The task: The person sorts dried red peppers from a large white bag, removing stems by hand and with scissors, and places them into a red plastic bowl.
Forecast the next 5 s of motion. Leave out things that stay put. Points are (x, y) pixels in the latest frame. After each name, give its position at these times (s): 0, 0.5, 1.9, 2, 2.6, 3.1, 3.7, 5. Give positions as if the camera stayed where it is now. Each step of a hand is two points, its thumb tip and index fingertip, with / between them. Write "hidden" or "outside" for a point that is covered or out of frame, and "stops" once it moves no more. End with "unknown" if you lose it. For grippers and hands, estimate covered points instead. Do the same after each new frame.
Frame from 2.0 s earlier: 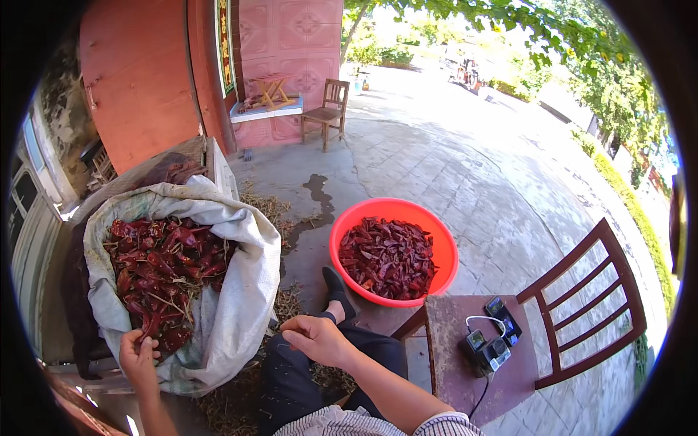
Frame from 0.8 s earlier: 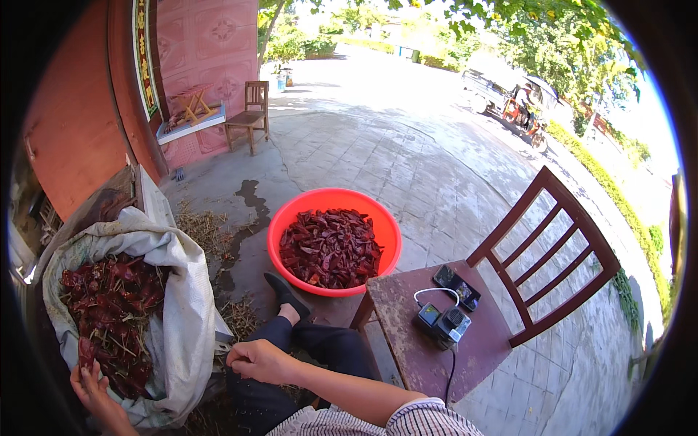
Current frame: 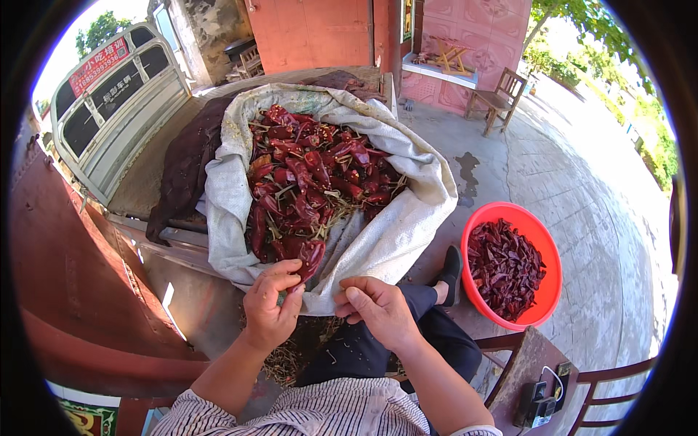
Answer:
dried red pepper with long stem: (310, 259) (344, 282) (356, 288) (357, 292) (353, 322) (375, 332) (528, 244) hidden
slim dried red pepper: hidden hidden (285, 255) (285, 255) (285, 255) (285, 255) (285, 255) (342, 296)
left hand: (296, 286)/(290, 280) (324, 283)/(316, 266) (319, 319)/(316, 321) (317, 316)/(315, 315) (322, 325)/(316, 315) (338, 346)/(334, 341) (295, 326)/(297, 308) (320, 297)/(333, 280)
right hand: (351, 290)/(340, 289) (346, 279)/(340, 275) (356, 297)/(345, 273) (357, 301)/(347, 281) (352, 330)/(355, 314) (345, 355)/(354, 342) (517, 251)/(527, 234) (338, 315)/(338, 318)

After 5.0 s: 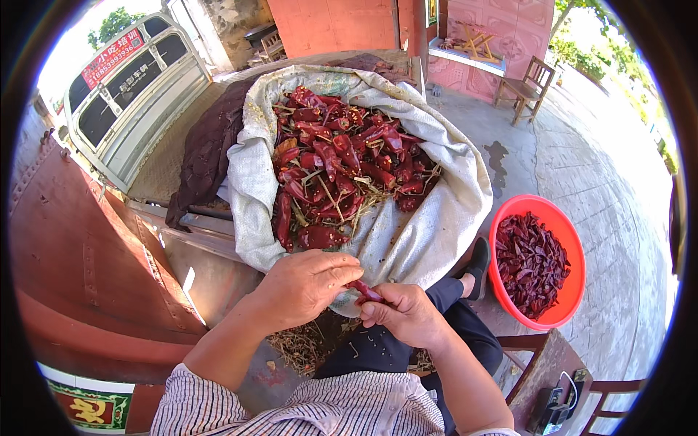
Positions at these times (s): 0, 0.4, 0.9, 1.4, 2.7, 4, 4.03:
plump dried red pepper: (321, 237) (321, 237) (321, 237) (321, 237) (332, 239) (365, 309) (366, 309)
left hand: (341, 290)/(356, 272) (354, 309)/(372, 286) (357, 300)/(371, 285) (350, 308)/(340, 307) (328, 252)/(322, 237) (346, 294)/(354, 276) (347, 296)/(354, 280)
right hand: (360, 310)/(359, 312) (363, 302)/(362, 305) (370, 310)/(376, 310) (364, 304)/(371, 308) (540, 248)/(547, 235) (368, 305)/(353, 298) (365, 307)/(351, 297)

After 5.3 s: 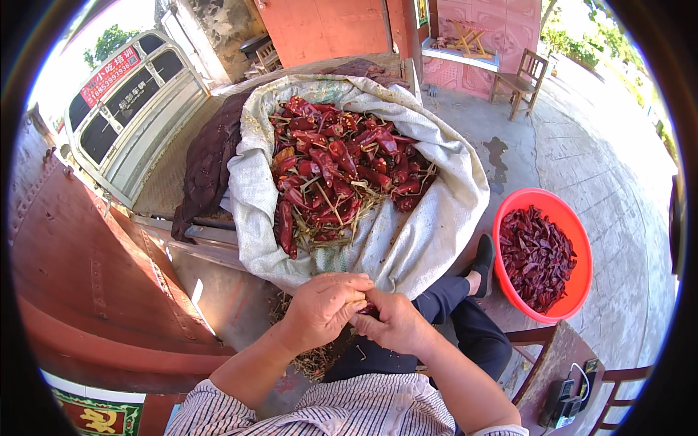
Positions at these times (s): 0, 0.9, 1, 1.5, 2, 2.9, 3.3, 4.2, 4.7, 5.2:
plump dried red pepper: (369, 310) (361, 312) (362, 306) (355, 321) (379, 279) (386, 292) (383, 295) hidden hidden hidden
long dried red pepper: (286, 223) (286, 223) (286, 223) (277, 224) (350, 267) (370, 293) (377, 311) hidden hidden hidden
left hand: (361, 302)/(358, 298) (317, 334)/(307, 320) (311, 305)/(301, 291) (272, 248)/(262, 240) (327, 295)/(322, 290) (364, 291)/(364, 278) (366, 295)/(361, 287) (321, 321)/(322, 316) (335, 353)/(337, 338) (287, 265)/(297, 256)
right hand: (348, 320)/(356, 316) (349, 318)/(354, 307) (349, 316)/(356, 306) (345, 330)/(350, 317) (351, 285)/(358, 269) (362, 305)/(368, 287) (359, 309)/(367, 300) (507, 262)/(518, 243) (331, 331)/(338, 321) (302, 431)/(314, 419)

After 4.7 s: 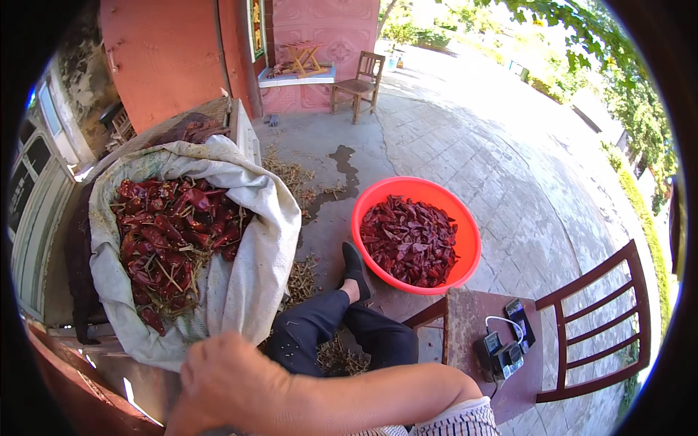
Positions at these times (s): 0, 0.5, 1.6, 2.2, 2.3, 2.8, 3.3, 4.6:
small dried red pepper: (152, 319) hidden (226, 350) (227, 353) (226, 353) (220, 366) (229, 355) (266, 333)
left hand: (244, 402)/(240, 388) (166, 337)/(170, 326) (209, 354)/(203, 341) (217, 352)/(221, 348) (216, 350)/(220, 347) (189, 348)/(197, 349) (189, 354)/(180, 349) (214, 337)/(207, 328)
right hand: (210, 384)/(211, 374) outside (221, 336)/(215, 340) (219, 368)/(227, 365) (220, 367)/(229, 365) (218, 374)/(219, 369) (233, 363)/(226, 357) (257, 340)/(253, 327)

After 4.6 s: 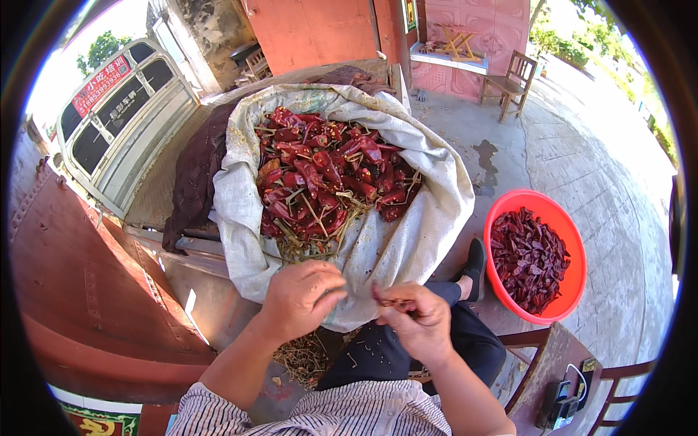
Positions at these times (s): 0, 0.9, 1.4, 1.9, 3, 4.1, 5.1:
dark dried red pepper: hidden hidden (368, 296) (367, 310) hidden (464, 353) (459, 362)
left hand: (336, 293)/(335, 283) (312, 263)/(319, 248) (343, 305)/(346, 292) (352, 308)/(353, 306) (333, 361)/(338, 355) (332, 348)/(336, 346) (352, 346)/(354, 345)
right hand: (384, 310)/(387, 296) (452, 291)/(454, 281) (353, 317)/(354, 298) (347, 329)/(364, 321) (546, 244)/(552, 232) (452, 362)/(453, 362) (450, 364)/(459, 364)

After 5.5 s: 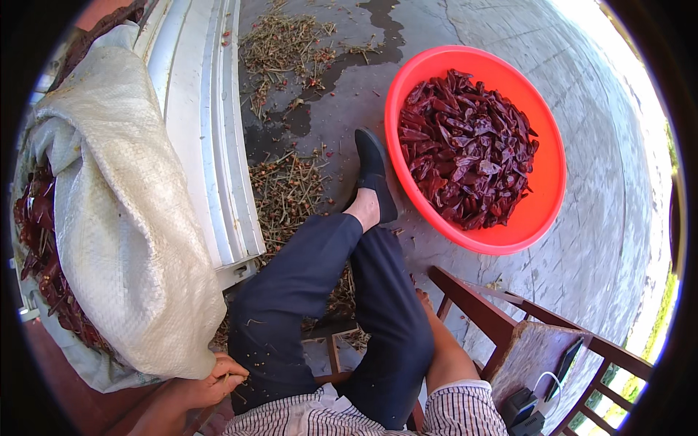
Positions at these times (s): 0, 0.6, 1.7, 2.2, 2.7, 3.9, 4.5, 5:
broad dried red pepper: hidden hidden hidden hidden (84, 317) (216, 428) (207, 427) (212, 415)
left hand: (239, 381)/(241, 376) (243, 380)/(247, 375) (204, 405)/(198, 390) (98, 250)/(93, 245) (93, 343)/(87, 340) (202, 432)/(206, 425) (190, 426)/(198, 421) (185, 399)/(173, 389)
right hand: (407, 294)/(417, 293) (406, 295)/(414, 292) (366, 342)/(390, 320) unknown

